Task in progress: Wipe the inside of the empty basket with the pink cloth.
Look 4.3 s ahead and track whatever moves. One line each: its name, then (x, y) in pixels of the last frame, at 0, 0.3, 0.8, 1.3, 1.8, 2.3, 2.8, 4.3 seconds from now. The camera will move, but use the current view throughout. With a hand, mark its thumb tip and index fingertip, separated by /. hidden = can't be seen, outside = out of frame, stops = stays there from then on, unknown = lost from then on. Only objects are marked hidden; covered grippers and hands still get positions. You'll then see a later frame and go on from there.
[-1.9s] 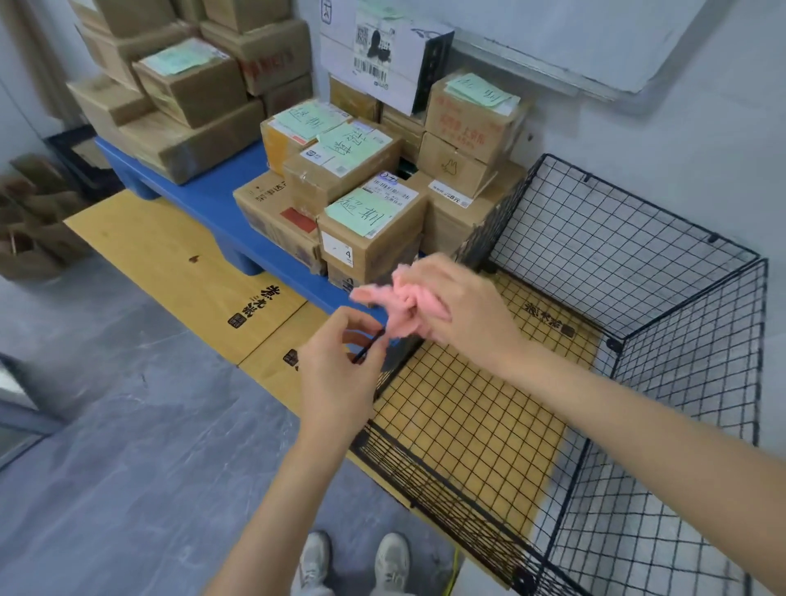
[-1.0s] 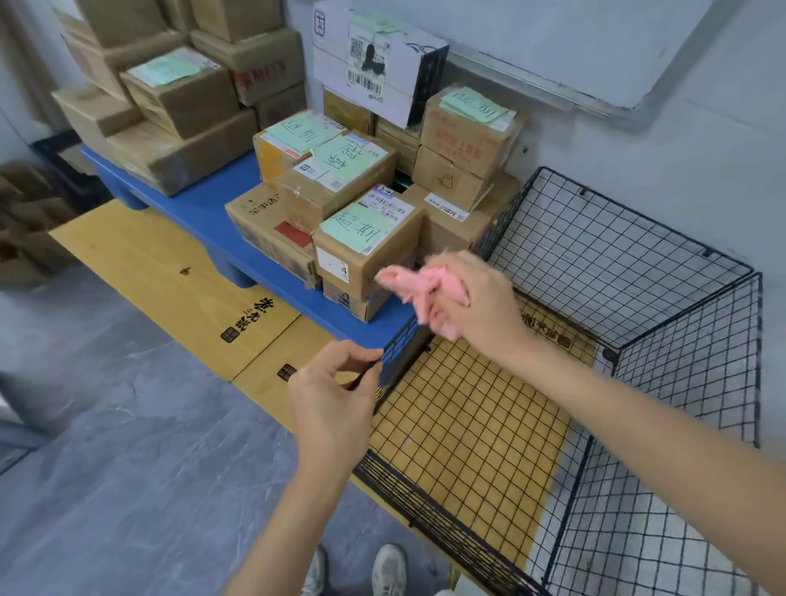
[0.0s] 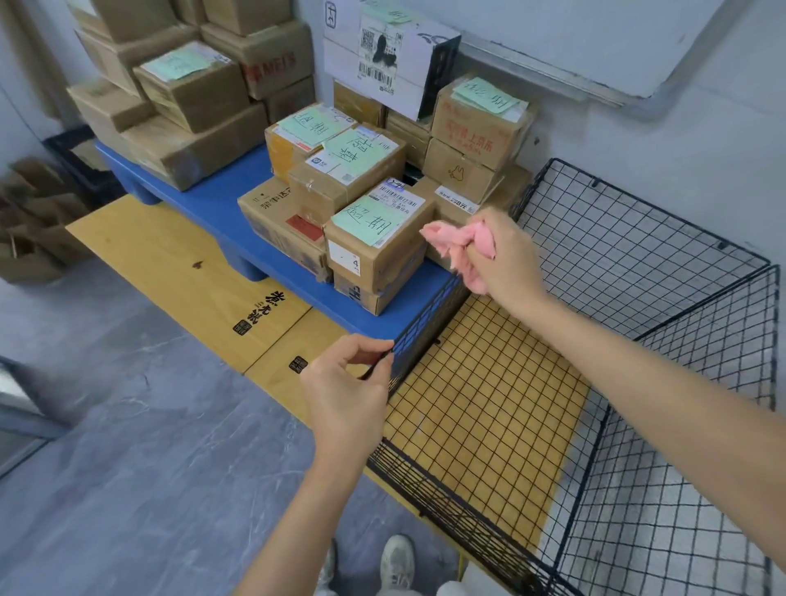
pink cloth: (464, 246) (430, 288) (478, 235) (463, 261) (469, 253) (475, 246) (490, 233) (524, 188)
left hand: (388, 353)/(394, 343) (387, 354)/(393, 343) (444, 286)/(444, 265) (443, 289)/(454, 281) (440, 293)/(452, 278) (443, 292)/(451, 281) stops
right hand: (465, 241)/(466, 236) (427, 278)/(423, 269) (476, 232)/(475, 219) (453, 259)/(455, 245) (462, 250)/(460, 243) (469, 241)/(470, 228) (480, 229)/(481, 218) (521, 182)/(522, 177)

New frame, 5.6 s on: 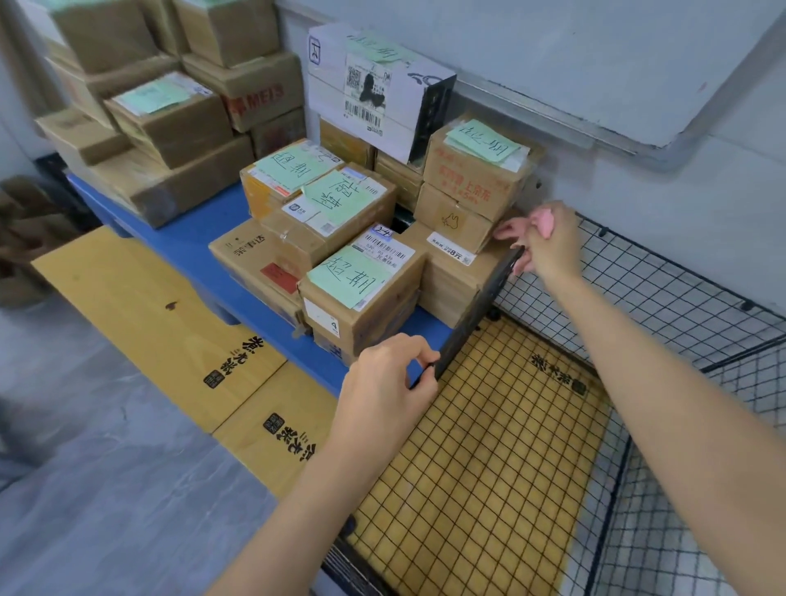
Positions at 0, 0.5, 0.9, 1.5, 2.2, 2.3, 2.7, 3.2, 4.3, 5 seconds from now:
pink cloth: (528, 231) (474, 303) (464, 357) (532, 288) (490, 320) (516, 293) (521, 278) (538, 262) (526, 271) (498, 322)
left hand: (431, 366)/(437, 363) (430, 365)/(435, 359) (447, 373)/(432, 353) (487, 330)/(488, 295) (493, 307)/(515, 272) (492, 307)/(514, 272) (497, 309)/(518, 273) (494, 311)/(515, 273) (497, 308)/(516, 270) (500, 315)/(515, 270)
right hand: (517, 219)/(525, 215) (467, 296)/(471, 283) (462, 331)/(463, 327) (549, 269)/(555, 270) (494, 312)/(491, 312) (523, 282)/(519, 281) (521, 277)/(530, 271) (540, 248)/(542, 243) (513, 266)/(525, 261) (482, 313)/(493, 304)

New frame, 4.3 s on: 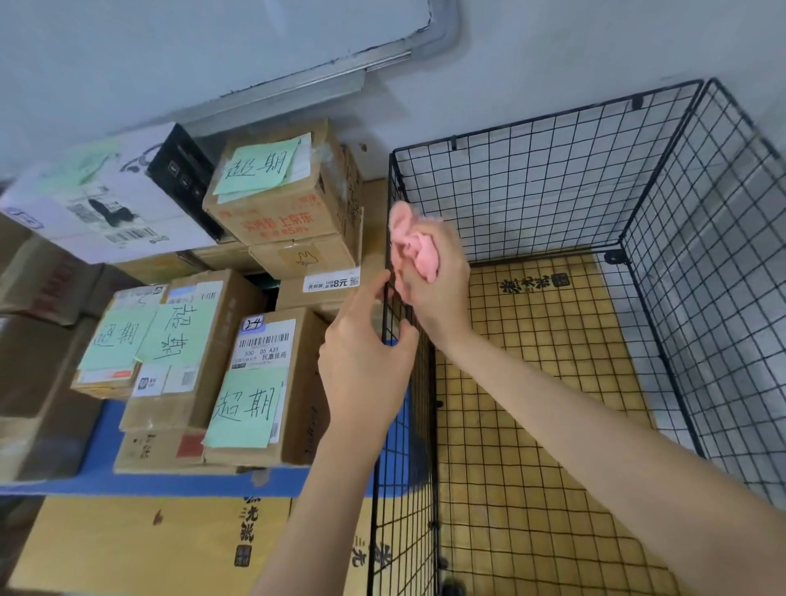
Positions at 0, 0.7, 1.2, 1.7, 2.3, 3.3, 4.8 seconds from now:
pink cloth: (413, 246) (431, 309) (418, 320) (437, 387) (413, 394) (436, 431) (439, 498)
left hand: (406, 319)/(393, 267) (413, 324)/(391, 269) (412, 417)/(387, 352) (405, 447)/(371, 378) (413, 476)/(379, 405) (394, 548)/(364, 464) outside/(362, 538)
right hand: (397, 252)/(404, 237) (411, 312)/(413, 297) (404, 332)/(410, 310) (430, 395)/(426, 377) (391, 391)/(401, 372) (428, 441)/(427, 425) (424, 522)/(429, 493)

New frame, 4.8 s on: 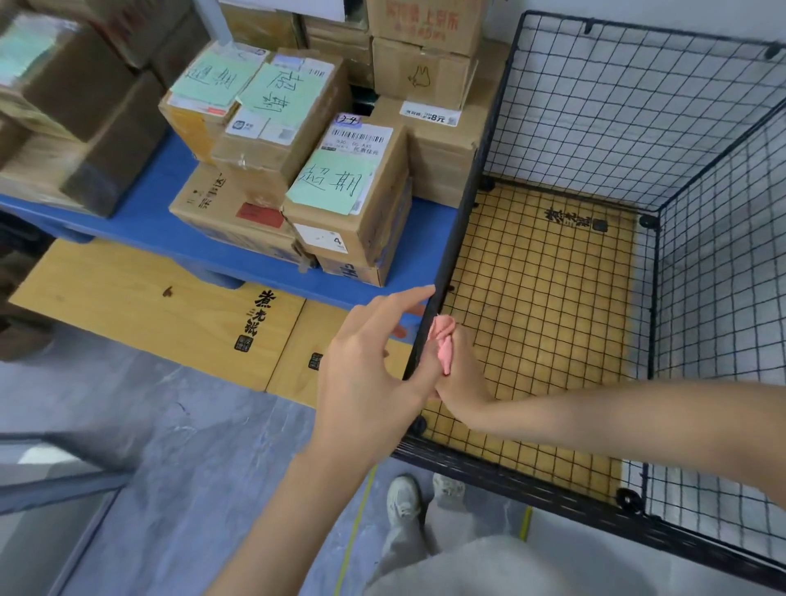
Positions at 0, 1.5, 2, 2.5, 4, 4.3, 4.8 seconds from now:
pink cloth: (442, 342) (524, 448) (582, 232) (573, 50) (526, 3) (552, 10) (651, 5)
left hand: (435, 339)/(433, 286) (434, 344)/(431, 288) (502, 241)/(491, 176) (524, 126)/(514, 64) (523, 130)/(517, 50) (529, 130)/(523, 48) (533, 125)/(520, 55)
right hand: (423, 355)/(434, 336) (523, 456)/(488, 435) (563, 221)/(561, 205) (558, 50)/(574, 38) (539, 11)/(527, 12) (562, 6)/(557, 7) outside

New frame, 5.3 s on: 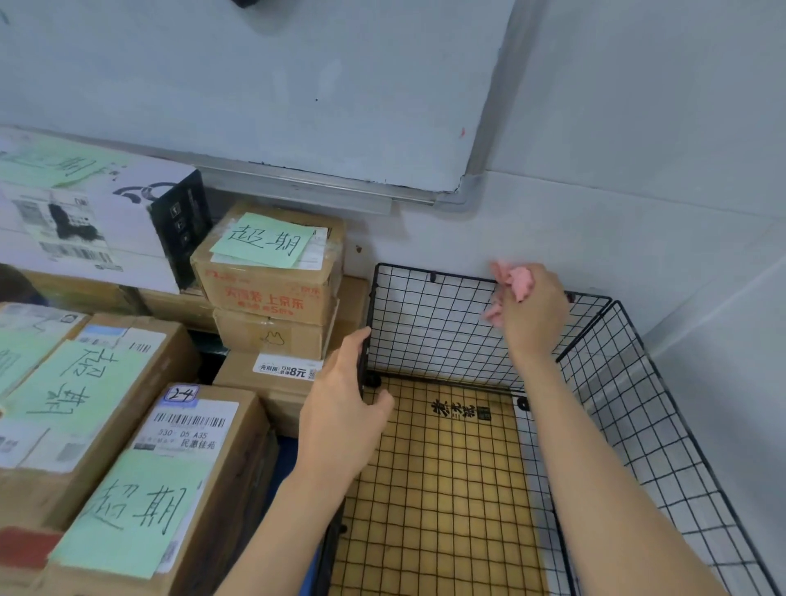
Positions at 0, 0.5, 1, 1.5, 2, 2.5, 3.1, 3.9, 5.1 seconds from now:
pink cloth: (510, 288) (538, 294) (508, 294) (595, 276) (564, 330) (606, 289) (572, 283) (394, 294) (400, 322)
right hand: (504, 274)/(507, 278) (527, 281)/(534, 281) (509, 287)/(501, 292) (598, 267)/(595, 268) (561, 328)/(567, 326) (615, 289)/(622, 280) (576, 274)/(573, 291) (381, 299)/(378, 285) (383, 334)/(398, 313)

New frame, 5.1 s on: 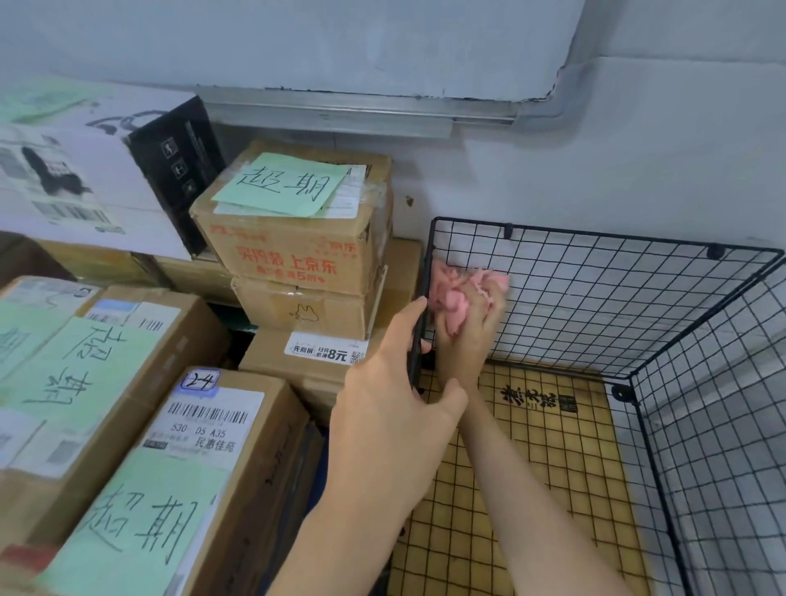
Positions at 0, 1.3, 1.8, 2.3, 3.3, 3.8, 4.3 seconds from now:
pink cloth: (462, 294) (563, 244) (578, 275) (543, 380) (710, 275) (587, 386) (447, 461)
left hand: (460, 380)/(431, 287) (458, 377)/(437, 292) (461, 381)/(455, 297) (454, 380)/(437, 297) (452, 383)/(434, 296) (453, 378)/(433, 293) (452, 377)/(430, 292)
right hand: (441, 308)/(460, 282) (550, 250)/(574, 226) (556, 279)/(578, 260) (541, 383)/(557, 361) (661, 269)/(704, 258) (585, 399)/(601, 374) (455, 484)/(446, 439)

